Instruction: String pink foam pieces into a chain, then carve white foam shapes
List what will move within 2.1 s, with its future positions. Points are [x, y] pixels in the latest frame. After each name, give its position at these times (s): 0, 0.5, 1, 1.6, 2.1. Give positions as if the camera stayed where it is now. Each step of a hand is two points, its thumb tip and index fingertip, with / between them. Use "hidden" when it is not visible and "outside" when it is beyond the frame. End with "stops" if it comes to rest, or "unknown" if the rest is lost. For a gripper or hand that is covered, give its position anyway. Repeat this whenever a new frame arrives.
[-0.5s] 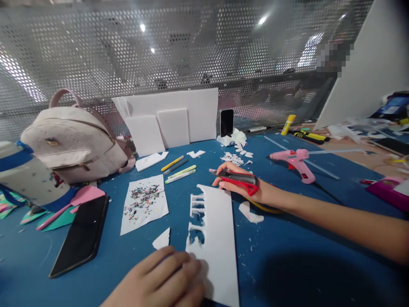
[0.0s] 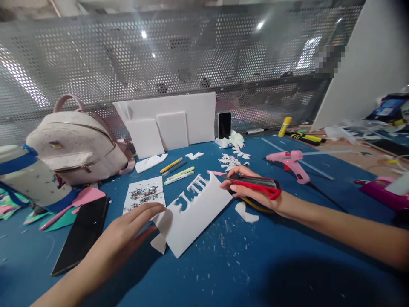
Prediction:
white foam sheet with cut-out edge: [194, 216] [196, 219] [199, 220] [202, 227] [195, 241]
red and black utility knife: [256, 184] [254, 191] [253, 194] [259, 196] [255, 208]
left hand: [155, 225]/[166, 212] [160, 226]/[165, 210] [163, 237]/[166, 205] [148, 244]/[155, 206] [144, 247]/[149, 211]
right hand: [231, 185]/[229, 179] [229, 188]/[232, 175] [228, 190]/[233, 173] [233, 192]/[235, 182] [228, 206]/[229, 190]

